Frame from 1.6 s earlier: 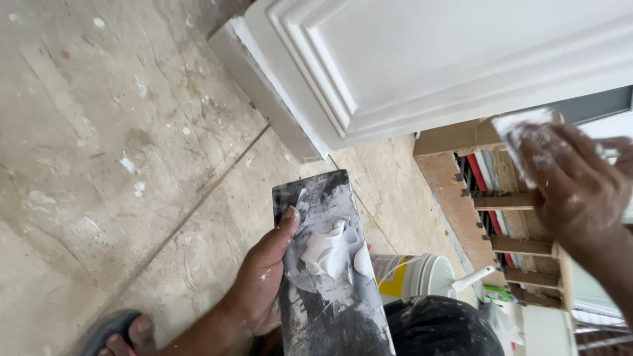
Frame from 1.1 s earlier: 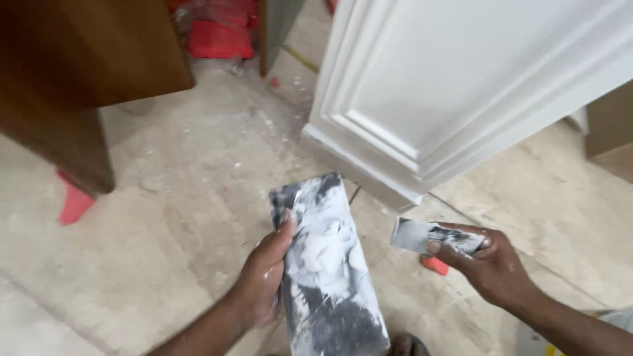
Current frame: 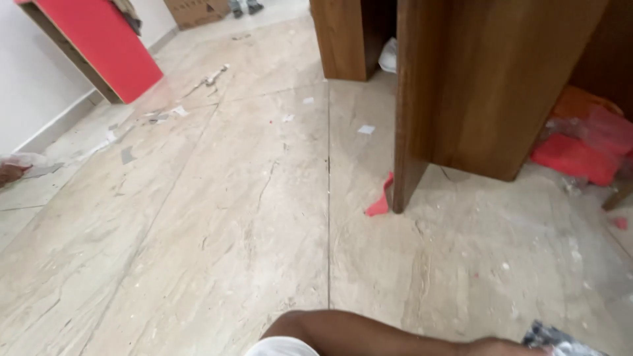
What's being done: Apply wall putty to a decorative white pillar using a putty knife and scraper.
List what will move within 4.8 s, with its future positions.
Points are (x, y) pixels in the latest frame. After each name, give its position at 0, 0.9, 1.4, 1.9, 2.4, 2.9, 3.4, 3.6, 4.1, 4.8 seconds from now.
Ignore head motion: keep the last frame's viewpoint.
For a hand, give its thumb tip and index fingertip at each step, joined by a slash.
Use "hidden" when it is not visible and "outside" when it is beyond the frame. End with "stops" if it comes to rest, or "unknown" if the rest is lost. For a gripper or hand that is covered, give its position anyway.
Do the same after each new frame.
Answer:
large metal scraper loaded with putty: outside (558, 346) (542, 327) (579, 352) (568, 347) (570, 347) (576, 349) (583, 354) (575, 351) (576, 346)

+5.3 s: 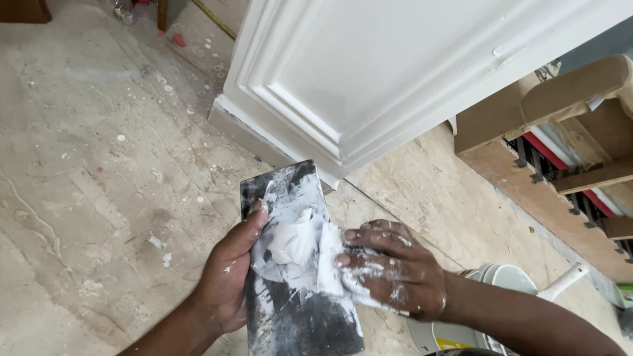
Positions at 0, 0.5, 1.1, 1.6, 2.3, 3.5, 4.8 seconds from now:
large metal scraper loaded with putty: (295, 262) (276, 263) (274, 264) (279, 260) (276, 257) (278, 260) (266, 256)
small metal putty knife: (354, 267) (518, 85) (525, 76) (477, 188) (455, 159) (507, 86) (497, 74)
left hand: (260, 208)/(305, 218) (238, 207)/(283, 211) (237, 207)/(283, 211) (245, 205)/(288, 211) (234, 204)/(285, 205) (238, 204)/(286, 208) (227, 203)/(273, 209)
right hand: (362, 288)/(357, 283) (533, 151)/(496, 93) (514, 113)/(506, 85) (496, 205)/(481, 187) (462, 178)/(437, 171) (513, 137)/(492, 95) (486, 111)/(482, 84)

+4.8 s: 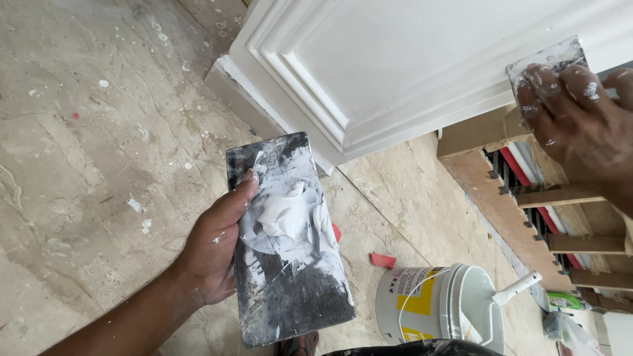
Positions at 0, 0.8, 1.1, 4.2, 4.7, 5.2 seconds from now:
large metal scraper loaded with putty: (286, 237) (289, 236) (297, 232) (202, 263) (282, 219) (284, 245)
small metal putty knife: (550, 77) (564, 82) (510, 157) (348, 253) (359, 246) (380, 239)
left hand: (251, 175)/(295, 187) (254, 174)/(299, 183) (263, 171)/(307, 181) (138, 251)/(155, 230) (285, 224)/(279, 215) (265, 236)/(295, 225)
right hand: (528, 114)/(530, 85) (540, 110)/(545, 87) (511, 188)/(504, 175) (356, 250)/(348, 236) (370, 241)/(356, 231) (387, 237)/(377, 232)

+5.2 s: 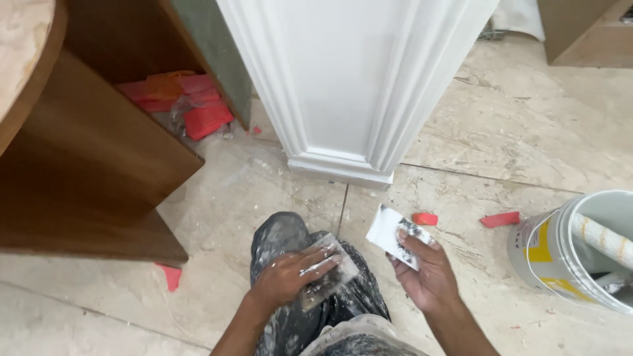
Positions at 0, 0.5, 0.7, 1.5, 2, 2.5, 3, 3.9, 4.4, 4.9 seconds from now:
large metal scraper loaded with putty: (327, 271) (235, 231) (230, 225) (229, 227) (263, 223) (270, 241) (245, 221) (254, 231) (253, 228) (275, 231)
small metal putty knife: (400, 236) (401, 130) (400, 119) (386, 110) (365, 205) (333, 233) (386, 121) (403, 111) (406, 118) (302, 260)
left hand: (312, 270)/(327, 255) (217, 233)/(230, 234) (213, 226)/(229, 227) (209, 226)/(225, 222) (237, 206)/(263, 202) (262, 209)/(287, 214) (227, 198)/(252, 201) (238, 208)/(262, 211) (236, 203)/(261, 208) (270, 200)/(291, 212)
right hand: (401, 234)/(399, 229) (394, 131)/(407, 126) (392, 120)/(405, 116) (378, 112)/(393, 104) (353, 213)/(369, 200) (336, 241)/(329, 221) (380, 125)/(390, 116) (395, 113)/(408, 105) (396, 117)/(412, 111) (298, 250)/(310, 240)

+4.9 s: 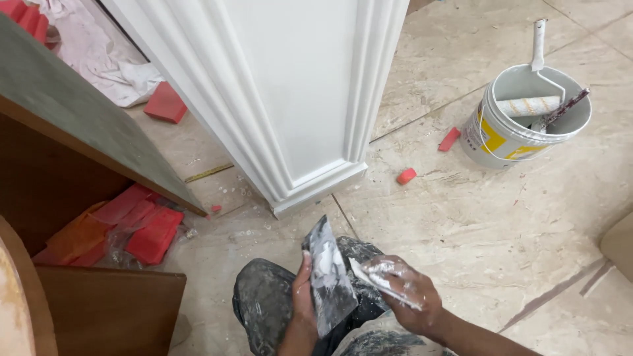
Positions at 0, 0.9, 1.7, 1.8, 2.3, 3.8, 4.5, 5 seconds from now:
large metal scraper loaded with putty: (329, 276) (333, 259) (295, 283) (294, 286) (300, 286) (302, 285) (302, 281) (336, 270)
small metal putty knife: (384, 283) (398, 255) (400, 89) (394, 81) (387, 69) (393, 75) (382, 80) (404, 207)
left hand: (305, 252)/(330, 250) (314, 233)/(337, 231) (275, 267)/(295, 258) (273, 271)/(292, 263) (278, 271)/(295, 264) (281, 270)/(298, 262) (281, 265)/(297, 258) (312, 248)/(332, 242)
right hand: (375, 276)/(375, 260) (406, 259)/(389, 264) (390, 95)/(392, 94) (387, 85)/(389, 82) (383, 73)/(390, 62) (388, 72)/(391, 67) (377, 84)/(384, 75) (384, 212)/(387, 199)

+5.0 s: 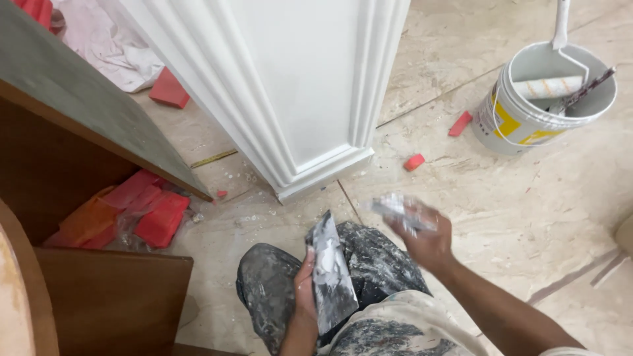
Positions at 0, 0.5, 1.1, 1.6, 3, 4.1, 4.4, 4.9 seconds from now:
large metal scraper loaded with putty: (331, 272) (305, 272) (287, 296) (291, 291) (329, 258) (285, 260) stops
small metal putty knife: (404, 213) (395, 158) (389, 72) (400, 82) (392, 237) (398, 80) (391, 66) (387, 61)
left hand: (308, 248)/(329, 243) (287, 247)/(312, 246) (264, 278)/(284, 272) (268, 272)/(290, 267) (308, 234)/(335, 234) (267, 247)/(282, 236) stops
right hand: (382, 217)/(386, 203) (420, 171)/(384, 168) (395, 91)/(389, 83) (403, 96)/(401, 91) (404, 246)/(383, 241) (388, 88)/(396, 76) (386, 74)/(396, 60) (378, 74)/(389, 58)

